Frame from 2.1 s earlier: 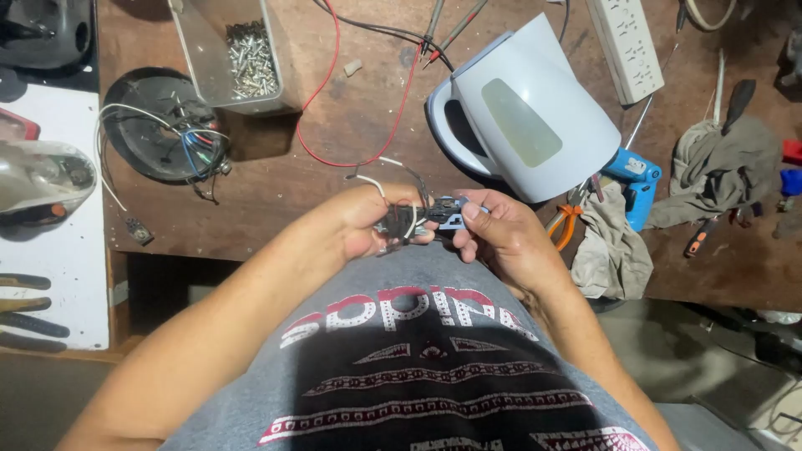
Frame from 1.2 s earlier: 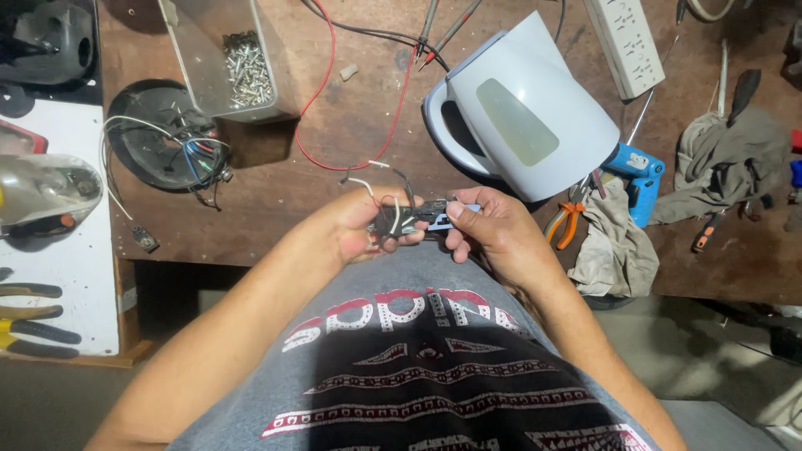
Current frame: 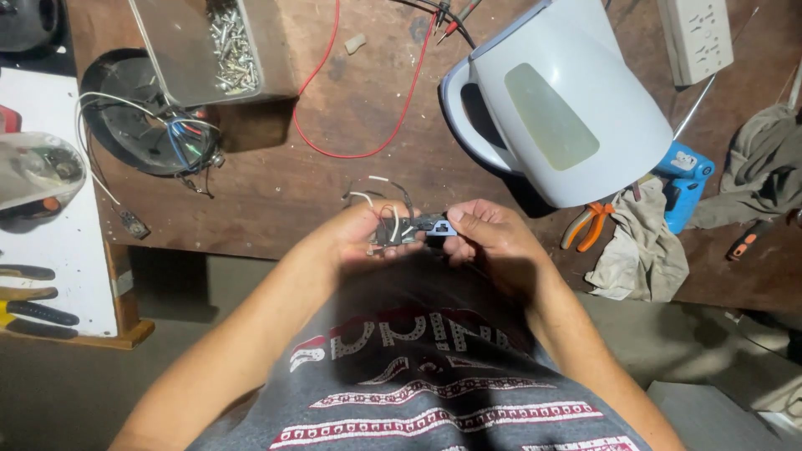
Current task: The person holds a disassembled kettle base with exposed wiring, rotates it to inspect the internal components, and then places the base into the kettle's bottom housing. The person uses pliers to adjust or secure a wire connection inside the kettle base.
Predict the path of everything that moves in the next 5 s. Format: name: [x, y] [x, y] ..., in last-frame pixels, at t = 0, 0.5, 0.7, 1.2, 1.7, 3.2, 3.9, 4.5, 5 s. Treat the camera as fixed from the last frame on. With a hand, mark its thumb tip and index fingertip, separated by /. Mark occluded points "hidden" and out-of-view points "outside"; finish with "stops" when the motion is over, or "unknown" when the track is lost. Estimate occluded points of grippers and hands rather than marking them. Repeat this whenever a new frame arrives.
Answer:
black kettle switch assembly with wires: [405, 231] [407, 234] [409, 235] [414, 239] [423, 246] [437, 248] [471, 258] [491, 266] [491, 278]
light blue plastic switch lever: [444, 228] [444, 231] [447, 233] [453, 239] [464, 238] [481, 248] [505, 240] [520, 255] [512, 263]
left hand: [409, 216]/[423, 217] [416, 218]/[429, 220] [417, 220]/[429, 223] [424, 224]/[430, 229] [432, 235]/[438, 210] [453, 234]/[449, 237] [481, 258]/[473, 213] [511, 287]/[495, 220] [501, 296]/[498, 227]
right hand: [445, 212]/[444, 219] [447, 216]/[448, 224] [451, 222]/[451, 223] [459, 236]/[455, 222] [497, 225]/[464, 209] [492, 226]/[467, 222] [512, 233]/[485, 220] [525, 271]/[500, 237] [526, 260]/[508, 246]

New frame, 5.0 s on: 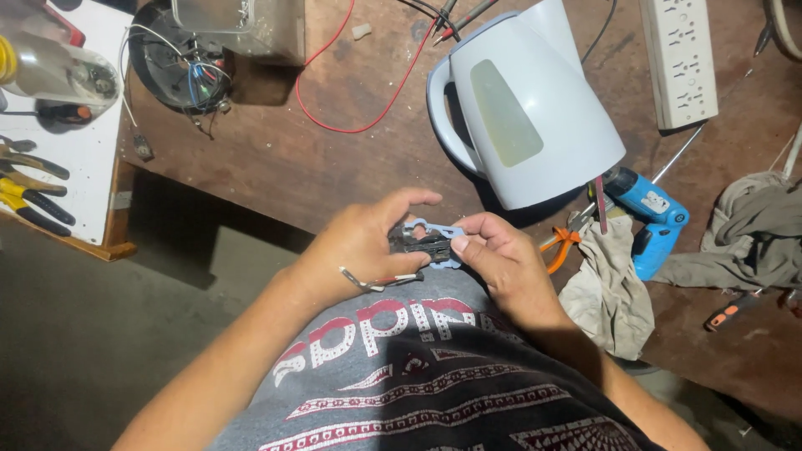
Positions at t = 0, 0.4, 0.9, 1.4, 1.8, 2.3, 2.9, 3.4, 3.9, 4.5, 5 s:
black kettle switch assembly with wires: [419, 246] [420, 245] [421, 246] [424, 249] [421, 250] [416, 241] [382, 230] [353, 219] [335, 217] [341, 202] [355, 199]
light blue plastic switch lever: [449, 244] [451, 244] [447, 247] [450, 252] [451, 255] [452, 259] [447, 277] [420, 223] [406, 231] [396, 211] [379, 196]
left hand: [422, 264]/[437, 201] [425, 262]/[441, 199] [428, 262]/[441, 198] [435, 266]/[445, 205] [434, 271]/[440, 216] [425, 261]/[433, 198] [392, 226]/[402, 191] [360, 219]/[377, 170] [340, 223]/[372, 175] [348, 195]/[375, 177] [367, 184]/[382, 174]
right hand: [460, 242]/[451, 229] [462, 242]/[453, 235] [453, 235]/[437, 234] [457, 240]/[444, 234] [461, 243]/[447, 235] [461, 222]/[443, 214] [451, 293]/[435, 265] [409, 255]/[431, 187] [404, 236]/[413, 201] [391, 209]/[401, 183] [377, 191]/[385, 170]

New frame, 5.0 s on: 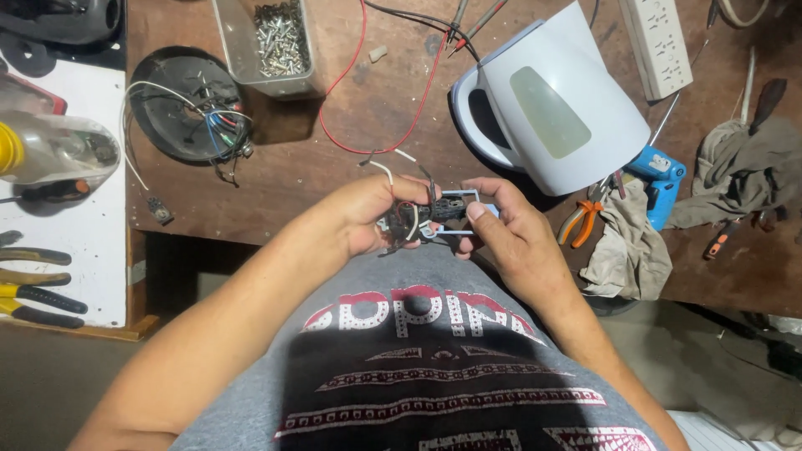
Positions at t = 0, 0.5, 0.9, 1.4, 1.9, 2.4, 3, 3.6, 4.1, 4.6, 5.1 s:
black kettle switch assembly with wires: [420, 218] [423, 224] [430, 226] [437, 225] [440, 226] [443, 234] [448, 245] [462, 246] [473, 241] [475, 242] [493, 253]
light blue plastic switch lever: [469, 212] [466, 210] [470, 210] [478, 210] [473, 208] [481, 222] [485, 242] [491, 244] [499, 235] [508, 220] [519, 230]
left hand: [434, 202]/[436, 189] [437, 209]/[442, 185] [442, 215]/[446, 187] [455, 222]/[454, 184] [457, 225]/[450, 207] [456, 244]/[452, 216] [458, 261]/[458, 234] [471, 266]/[466, 231] [481, 248]/[477, 207] [488, 232]/[486, 211] [507, 242]/[491, 213]
right hand: [473, 208]/[462, 186] [477, 203]/[462, 185] [483, 201]/[467, 184] [487, 208]/[482, 182] [486, 199]/[472, 183] [487, 220]/[476, 199] [486, 232]/[489, 219] [503, 237]/[486, 223] [507, 222]/[487, 214] [527, 218]/[497, 204] [525, 242]/[503, 225]

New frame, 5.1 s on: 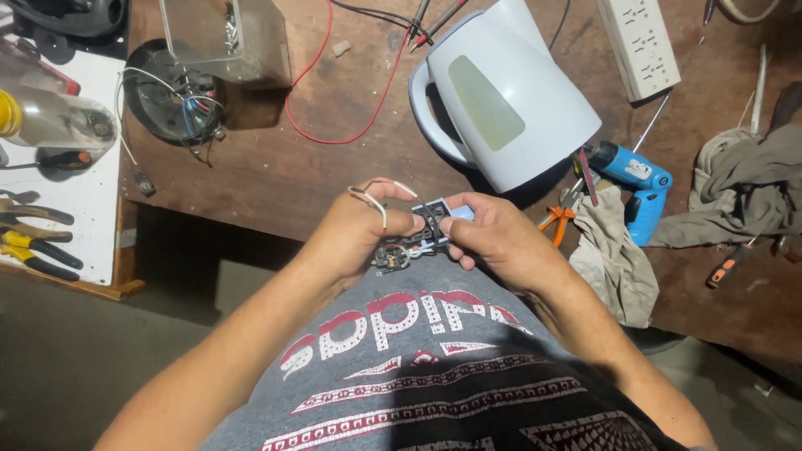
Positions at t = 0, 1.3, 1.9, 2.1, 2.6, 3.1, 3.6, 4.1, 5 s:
black kettle switch assembly with wires: [411, 239] [434, 242] [441, 243] [441, 244] [441, 251] [438, 248] [435, 253] [430, 252] [409, 231]
light blue plastic switch lever: [442, 219] [453, 244] [459, 248] [460, 248] [463, 253] [460, 255] [468, 249] [465, 247] [451, 231]
left hand: [421, 228]/[416, 200] [450, 253]/[442, 206] [443, 252]/[442, 207] [443, 250]/[441, 208] [445, 270]/[448, 228] [444, 261]/[444, 210] [437, 261]/[440, 214] [438, 261]/[443, 209] [382, 204]/[400, 175]
right hand: [442, 231]/[431, 214] [449, 225]/[434, 221] [466, 205]/[444, 214] [467, 205]/[444, 215] [467, 207]/[447, 220] [467, 229]/[436, 221] [444, 271]/[434, 212] [447, 280]/[440, 216] [429, 262]/[431, 206]

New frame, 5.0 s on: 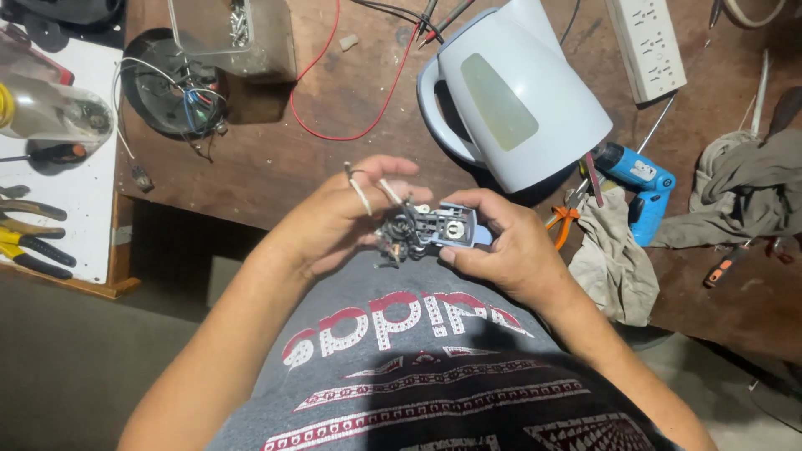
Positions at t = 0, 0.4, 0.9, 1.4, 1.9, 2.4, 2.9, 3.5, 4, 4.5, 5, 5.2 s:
black kettle switch assembly with wires: [424, 229] [398, 197] [364, 146] [338, 143] [328, 175] [328, 208] [313, 204] [319, 211] [344, 208] [383, 209] [410, 222] [411, 222]
light blue plastic switch lever: [466, 229] [442, 202] [407, 147] [372, 126] [361, 185] [361, 217] [346, 215] [340, 204] [363, 199] [405, 205] [427, 215] [429, 215]
left hand: [401, 202]/[415, 173] [353, 174]/[353, 179] [324, 163]/[349, 88] [317, 187]/[353, 98] [305, 212]/[337, 142] [307, 232]/[329, 186] [297, 227]/[320, 192] [308, 217]/[331, 204] [338, 212]/[359, 183] [385, 222]/[391, 208] [412, 227]/[412, 217] [416, 229]/[413, 215]
right hand: [444, 261]/[446, 204] [424, 221]/[433, 182] [385, 166]/[406, 132] [350, 145]/[374, 113] [340, 213]/[359, 143] [336, 253]/[365, 188] [331, 242]/[345, 181] [335, 222]/[339, 187] [361, 211]/[357, 186] [408, 214]/[399, 192] [425, 221]/[412, 203] [431, 221]/[415, 201]

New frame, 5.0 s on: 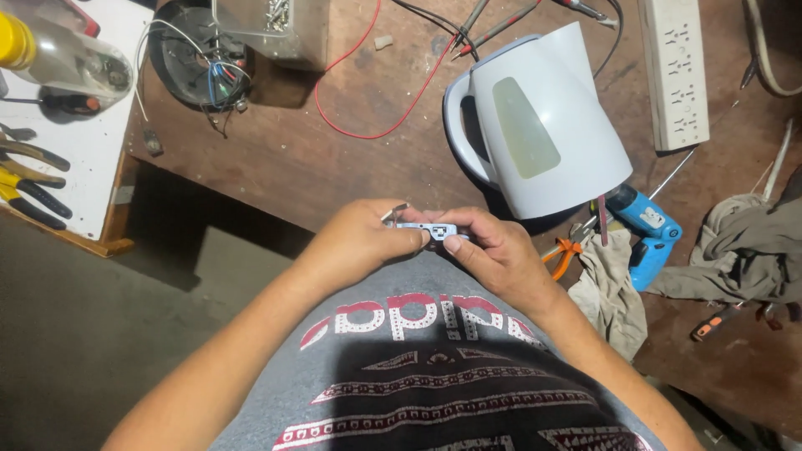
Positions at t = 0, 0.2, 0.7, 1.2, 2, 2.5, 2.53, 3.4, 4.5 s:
black kettle switch assembly with wires: [421, 236] [422, 235] [416, 238] [416, 236] [417, 248] [422, 257] [422, 258] [432, 274] [433, 277]
light blue plastic switch lever: [440, 232] [442, 231] [437, 236] [448, 240] [447, 242] [451, 249] [451, 251] [463, 276] [467, 278]
left hand: [422, 241]/[422, 229] [426, 243]/[424, 227] [423, 246]/[421, 227] [423, 268]/[416, 194] [427, 273]/[424, 239] [427, 279]/[428, 240] [426, 280]/[429, 241] [430, 303]/[439, 239] [431, 299]/[435, 257]
right hand: [438, 237]/[426, 217] [443, 238]/[429, 215] [437, 248]/[422, 220] [445, 254]/[435, 211] [447, 254]/[430, 228] [451, 268]/[435, 236] [451, 270]/[436, 235] [448, 300]/[462, 227] [450, 313]/[462, 233]

